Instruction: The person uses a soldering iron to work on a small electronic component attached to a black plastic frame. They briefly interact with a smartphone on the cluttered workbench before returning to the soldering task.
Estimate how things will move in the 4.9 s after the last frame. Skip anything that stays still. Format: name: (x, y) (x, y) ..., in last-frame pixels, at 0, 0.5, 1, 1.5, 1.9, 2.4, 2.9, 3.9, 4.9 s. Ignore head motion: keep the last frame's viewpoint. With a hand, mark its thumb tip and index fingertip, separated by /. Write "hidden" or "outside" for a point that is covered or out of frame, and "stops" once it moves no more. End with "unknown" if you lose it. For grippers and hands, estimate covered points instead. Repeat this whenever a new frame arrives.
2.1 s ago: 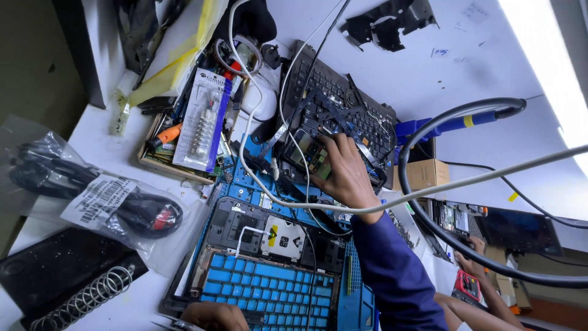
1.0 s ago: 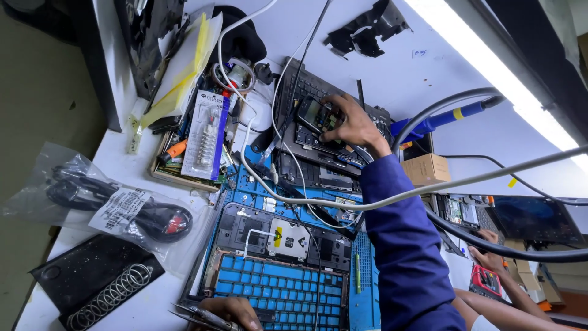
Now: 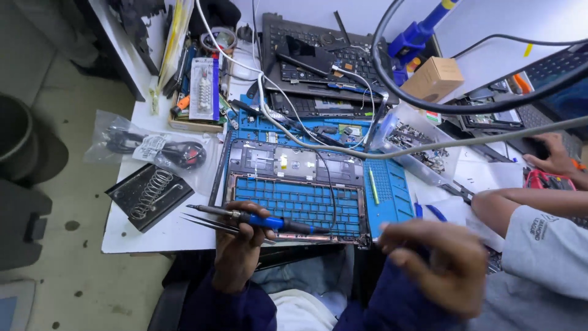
blue soldering iron: (262, 221) (314, 294) (353, 275) (333, 269) (335, 270) (328, 271) stops
metal tweezers: (213, 223) outside (379, 272) (352, 259) (346, 251) (335, 247) (343, 241) (358, 232) (293, 251)
left hand: (243, 229)/(253, 210) (293, 312)/(301, 289) (334, 284)/(342, 260) (318, 281)/(314, 247) (323, 288)/(305, 222) (322, 283)/(306, 237) (315, 280)/(304, 246) (314, 280)/(297, 253) (319, 276)/(301, 247)
right hand: (395, 256)/(384, 234) (373, 304)/(331, 252) (382, 295)/(369, 277) (346, 279)/(340, 268) (349, 278)/(343, 268) (343, 280)/(336, 271) (344, 280)/(337, 271) (342, 282)/(339, 271) (338, 275)/(335, 268)

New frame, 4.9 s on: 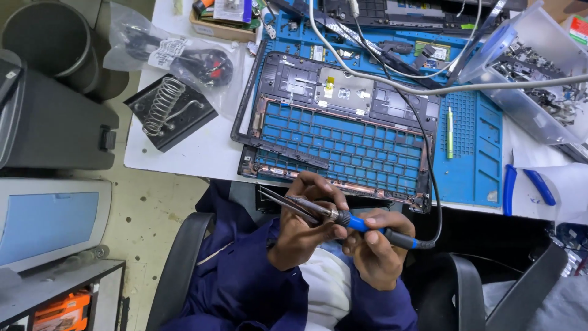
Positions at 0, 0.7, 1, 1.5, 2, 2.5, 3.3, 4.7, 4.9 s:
blue soldering iron: (356, 223) (495, 215) (506, 199) (506, 178) (504, 186) (500, 186) (446, 201) (514, 187) (511, 198)
metal tweezers: (289, 205) (246, 245) (368, 281) (431, 186) (494, 90) (494, 90) (494, 90) hidden hidden
L-shaped black plastic bezel piece: (237, 134) (237, 134) (237, 134) (237, 134) (237, 134) (237, 134) (228, 123) (283, 196) (283, 168)
left hand: (343, 232)/(325, 193) (315, 209)/(297, 188) (331, 200)/(310, 184) (327, 50)/(332, 47) (298, 28)/(308, 43) (279, 99)/(271, 87) (233, 116)/(227, 69) (307, 207)/(313, 194) (313, 184)/(311, 179)
right hand: (370, 233)/(367, 224) (478, 213)/(478, 199) (497, 192)/(481, 180) (508, 176)/(489, 161) (513, 187)/(495, 176) (496, 184)/(491, 174) (425, 193)/(431, 185) (515, 196)/(498, 183) (507, 208)/(494, 198)

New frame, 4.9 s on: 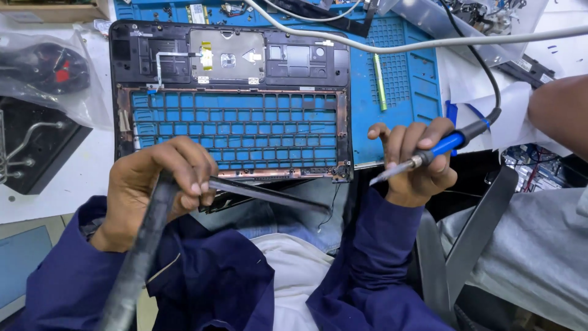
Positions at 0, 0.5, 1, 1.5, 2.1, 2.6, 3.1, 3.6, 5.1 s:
blue soldering iron: (443, 147) (404, 189) (369, 190) (402, 180) (424, 148) (414, 151) (414, 148) (414, 148) (408, 152)
L-shaped black plastic bezel piece: (171, 179) (220, 121) (230, 112) (195, 101) (237, 105) (225, 88) (227, 89) (231, 88) (210, 110)
left hand: (196, 199)/(193, 192) (265, 148)/(249, 113) (268, 137)/(248, 73) (300, 159)/(312, 154) (305, 149)/(315, 154) (303, 146)/(300, 140) (301, 145)/(299, 140) stops
right hand: (439, 161)/(425, 151) (388, 213)/(378, 195) (348, 216)/(338, 195) (380, 200)/(375, 179) (402, 153)/(395, 151) (386, 157)/(390, 148) (399, 157)/(392, 147) (389, 155)/(394, 147) (375, 154)/(391, 148)

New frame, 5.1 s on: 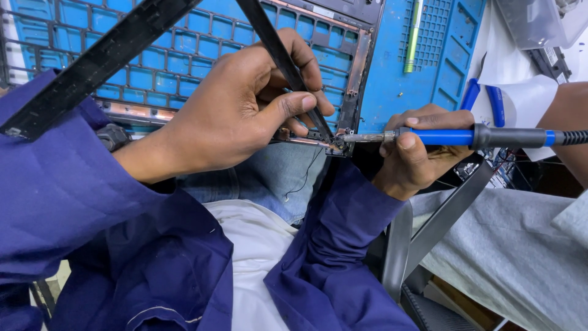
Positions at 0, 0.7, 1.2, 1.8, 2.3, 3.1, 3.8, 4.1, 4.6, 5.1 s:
L-shaped black plastic bezel piece: (175, 6) (170, 10) (162, 15) (161, 16) (156, 19) (153, 21) (152, 24) (160, 18) (143, 25) (147, 27)
right hand: (404, 132)/(420, 126) (403, 134)/(419, 128) (401, 132)/(416, 129) (415, 130)/(421, 126) (409, 133)/(417, 127) (410, 135)/(414, 130) (415, 130)/(420, 127) (414, 130)/(416, 131) (413, 130)/(413, 141) (415, 130)/(414, 140)

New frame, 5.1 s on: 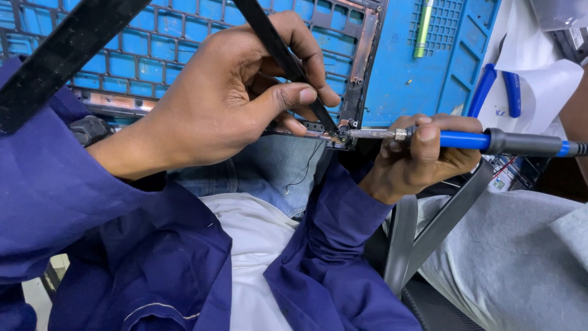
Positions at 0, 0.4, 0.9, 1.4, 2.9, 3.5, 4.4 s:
blue soldering iron: (461, 140) (463, 138) (462, 138) (460, 137) (456, 147) (458, 135) (452, 124)
L-shaped black plastic bezel piece: (121, 6) (117, 7) (117, 9) (111, 13) (99, 29) outside outside
left hand: (315, 88)/(313, 86) (315, 90)/(311, 87) (316, 91)/(314, 89) (319, 90)/(316, 87) (314, 88)/(309, 83) (310, 87)/(312, 80) (299, 83)/(297, 80)
right hand: (426, 122)/(424, 132) (427, 120)/(425, 130) (425, 119)/(423, 132) (424, 120)/(420, 131) (416, 126)/(426, 142) (420, 116)/(424, 129) (435, 153)/(418, 129)

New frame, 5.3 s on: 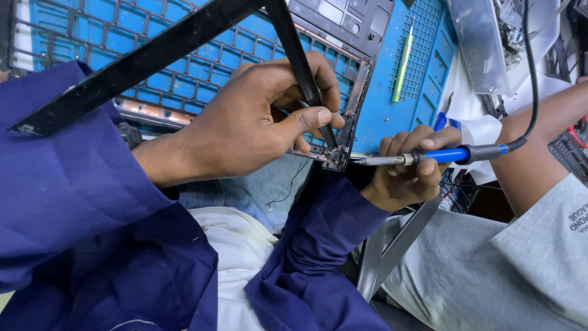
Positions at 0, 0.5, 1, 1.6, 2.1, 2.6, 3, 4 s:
blue soldering iron: (443, 156) (438, 149) (428, 157) (428, 160) (427, 160) (426, 161) (428, 161) (430, 155)
L-shaped black plastic bezel piece: (250, 5) (216, 16) (184, 37) (182, 40) (182, 41) (180, 40) (176, 42) (178, 47)
left hand: (331, 112)/(336, 107) (332, 108)/(337, 103) (328, 110)/(330, 108) (330, 112)/(328, 109) (330, 112)/(330, 109) (329, 110)/(331, 108) (329, 110)/(331, 107) (328, 111)/(325, 114)
right hand: (427, 162)/(426, 148) (409, 152)/(411, 146) (397, 155)/(403, 151) (395, 156)/(403, 151) (395, 154)/(404, 151) (390, 156)/(402, 153) (396, 154)/(403, 151) (402, 147)/(404, 146)

